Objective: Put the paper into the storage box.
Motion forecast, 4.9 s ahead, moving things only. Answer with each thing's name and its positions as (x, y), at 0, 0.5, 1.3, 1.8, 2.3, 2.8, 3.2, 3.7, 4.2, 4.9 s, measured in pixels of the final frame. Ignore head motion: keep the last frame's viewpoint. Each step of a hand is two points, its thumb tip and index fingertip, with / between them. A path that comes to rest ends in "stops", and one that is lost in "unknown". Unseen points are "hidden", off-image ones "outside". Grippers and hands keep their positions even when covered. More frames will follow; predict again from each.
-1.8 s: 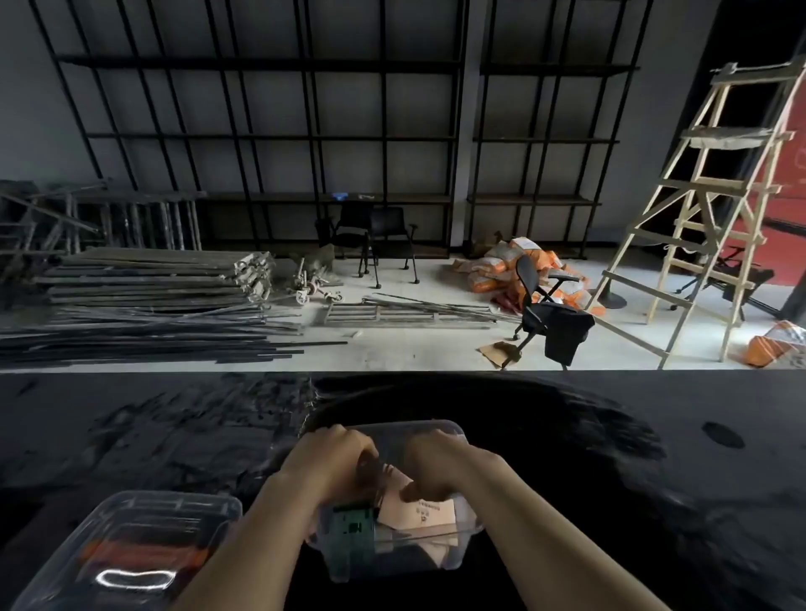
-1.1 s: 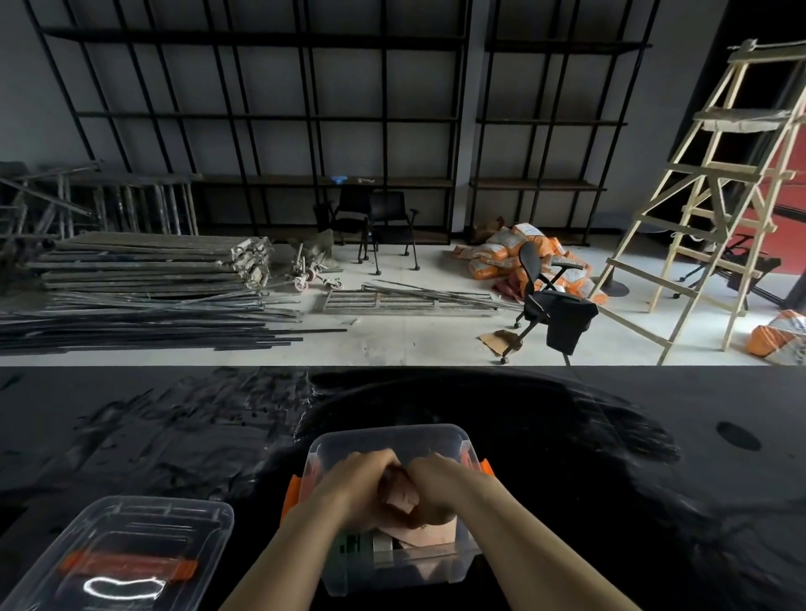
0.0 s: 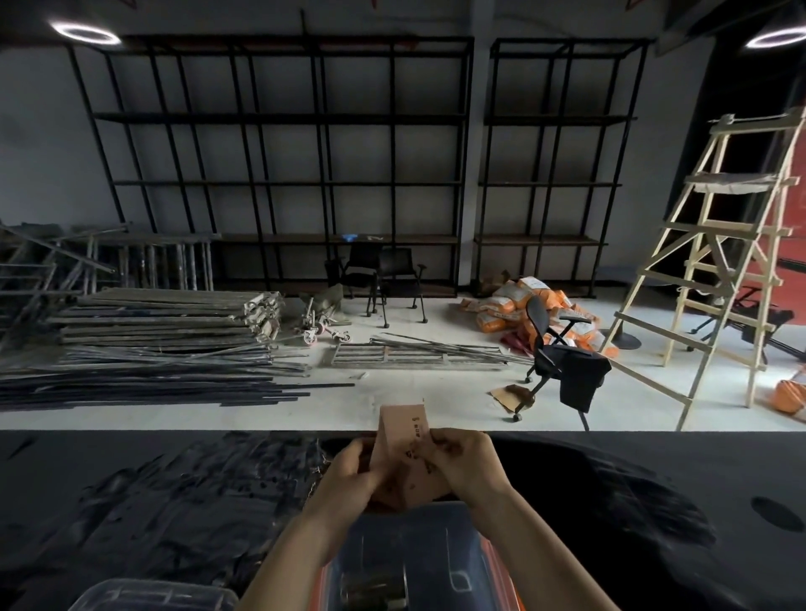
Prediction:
stack of brown paper slips: (405, 454) (395, 422) (387, 431) (388, 454) (410, 474) (431, 579) outside (446, 608) outside outside
clear storage box with orange latches: (413, 567) (413, 567) (413, 567) (413, 567) (413, 567) (405, 596) stops
left hand: (410, 462)/(396, 451) (403, 440)/(394, 440) (380, 415)/(376, 410) (368, 402)/(379, 412) (404, 473)/(397, 458) (425, 551)/(414, 521) (439, 571)/(426, 558) (435, 589)/(422, 563) outside/(440, 595) outside/(430, 576)
right hand: (414, 445)/(412, 443) (388, 420)/(408, 437) (397, 462)/(391, 438) (370, 475)/(382, 464) (416, 470)/(423, 472) (477, 500)/(463, 489) (471, 525)/(466, 516) (524, 499)/(511, 496) (485, 610)/(516, 555) outside/(518, 560)

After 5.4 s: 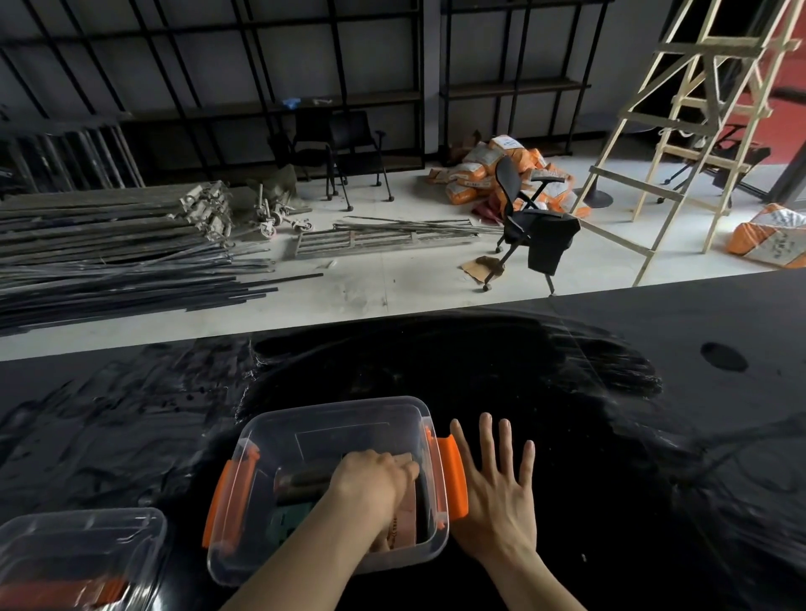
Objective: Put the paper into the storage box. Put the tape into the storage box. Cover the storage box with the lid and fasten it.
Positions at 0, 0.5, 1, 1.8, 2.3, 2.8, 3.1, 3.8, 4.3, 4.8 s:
stack of brown paper slips: (401, 506) (398, 499) (366, 499) stops
clear storage box with orange latches: (332, 491) (332, 491) (346, 491) (321, 497) (320, 499) (309, 505) (310, 504) (302, 489) stops
clear lid with orange handle: (76, 569) (76, 569) (76, 569) (76, 569) (76, 569) (76, 569) (76, 569) (60, 596) (18, 504) (244, 321)
green bottle with white cap: (285, 523) (285, 523) (285, 523) (283, 535) (262, 541) (264, 540) (264, 537) (265, 523) stops
dark jar with metal cap: (300, 485) (300, 485) (318, 487) (270, 477) (268, 478) (268, 475) stops
left hand: (373, 529)/(400, 470) (365, 508)/(381, 474) (312, 473)/(333, 451) (284, 493)/(270, 478) (253, 485)/(276, 459) (230, 458)/(232, 414) (220, 453)/(225, 417) outside outside (88, 343)/(98, 312)
right hand: (429, 493)/(463, 433) (426, 496)/(461, 441) (447, 352)/(437, 345) (320, 536)/(331, 530) (283, 516)/(305, 528) (298, 486)/(300, 494) (285, 478)/(280, 497) (33, 609)/(110, 537) (43, 466)/(80, 460) (329, 329)/(327, 290)

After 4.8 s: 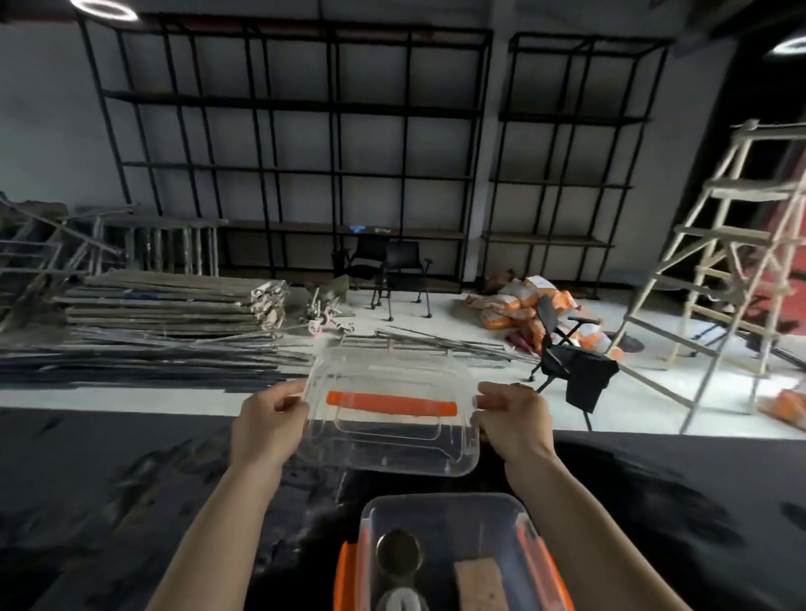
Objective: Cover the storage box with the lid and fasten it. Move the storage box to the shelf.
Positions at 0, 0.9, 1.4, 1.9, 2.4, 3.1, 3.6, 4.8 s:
stack of brown paper slips: (480, 587) (480, 587) (480, 587) (480, 587) (480, 587) (480, 587) (567, 553) hidden
clear storage box with orange latches: (447, 561) (447, 561) (447, 561) (450, 594) (452, 560) (452, 560) (543, 533) hidden
clear lid with orange handle: (392, 409) (449, 508) (447, 553) (443, 561) (444, 528) (445, 528) (529, 502) hidden
green bottle with white cap: (402, 601) (402, 601) (402, 601) (402, 601) (402, 601) (402, 601) (496, 540) hidden
dark jar with metal cap: (398, 556) (398, 556) (398, 556) (398, 556) (398, 556) (398, 556) (491, 490) hidden
left hand: (304, 408)/(310, 385) (385, 500)/(371, 484) (386, 528)/(372, 530) (380, 543)/(344, 539) (386, 493)/(380, 501) (392, 493)/(370, 492) (493, 478)/(460, 446) unknown
right hand: (478, 426)/(473, 395) (521, 491)/(535, 464) (527, 534)/(529, 493) (519, 528)/(556, 519) (521, 508)/(532, 492) (513, 495)/(531, 493) (596, 493)/(614, 481) unknown

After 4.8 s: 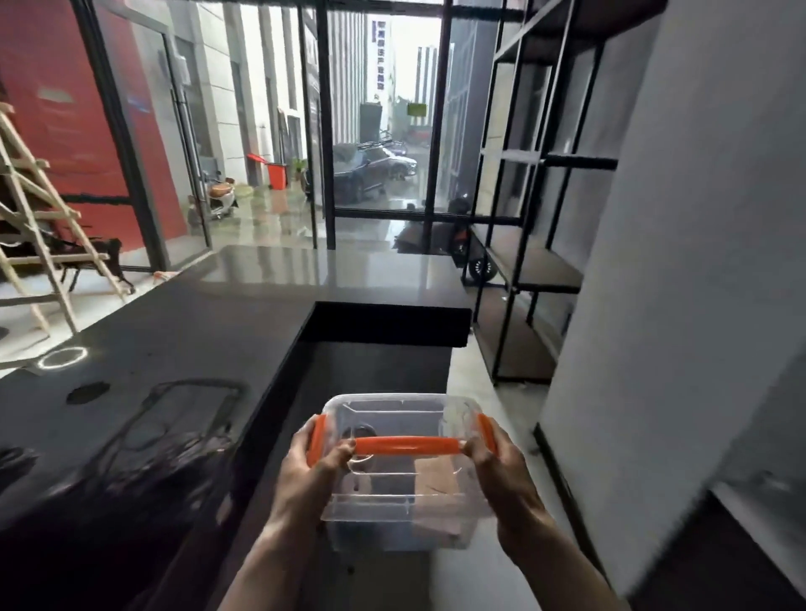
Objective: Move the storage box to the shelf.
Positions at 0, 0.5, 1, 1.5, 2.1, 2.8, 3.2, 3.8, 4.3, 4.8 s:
stack of brown paper slips: (437, 494) (655, 610) (670, 546) (575, 379) (543, 296) (486, 242) (472, 231) (494, 227) (517, 242) (516, 251)
clear storage box with orange latches: (401, 484) (608, 578) (629, 520) (556, 371) (528, 295) (477, 244) (464, 231) (489, 223) (516, 238) (517, 253)
clear lid with orange handle: (403, 448) (605, 542) (629, 493) (558, 356) (528, 286) (475, 240) (464, 227) (491, 218) (518, 232) (519, 249)
green bottle with white cap: (356, 498) (595, 601) (611, 531) (537, 372) (523, 291) (473, 240) (460, 227) (481, 221) (512, 239) (512, 248)
dark jar with metal cap: (359, 447) (577, 544) (600, 487) (536, 350) (518, 281) (470, 235) (458, 223) (485, 216) (519, 235) (520, 251)
left hand: (355, 443)/(327, 408) (565, 534)/(528, 498) (605, 482)/(563, 451) (534, 344)/(513, 332) (519, 278)/(499, 274) (464, 236)/(453, 235) (455, 223)/(446, 223) (485, 212)/(482, 213) (513, 228)/(519, 229) (511, 248)/(519, 247)
right hand: (467, 427)/(472, 410) (680, 535)/(658, 516) (686, 494)/(690, 475) (595, 355)/(602, 348) (551, 285)/(558, 282) (489, 234)/(491, 233) (476, 223)/(478, 225) (501, 219)/(509, 220) (523, 231)/(531, 234) (523, 248)/(530, 252)

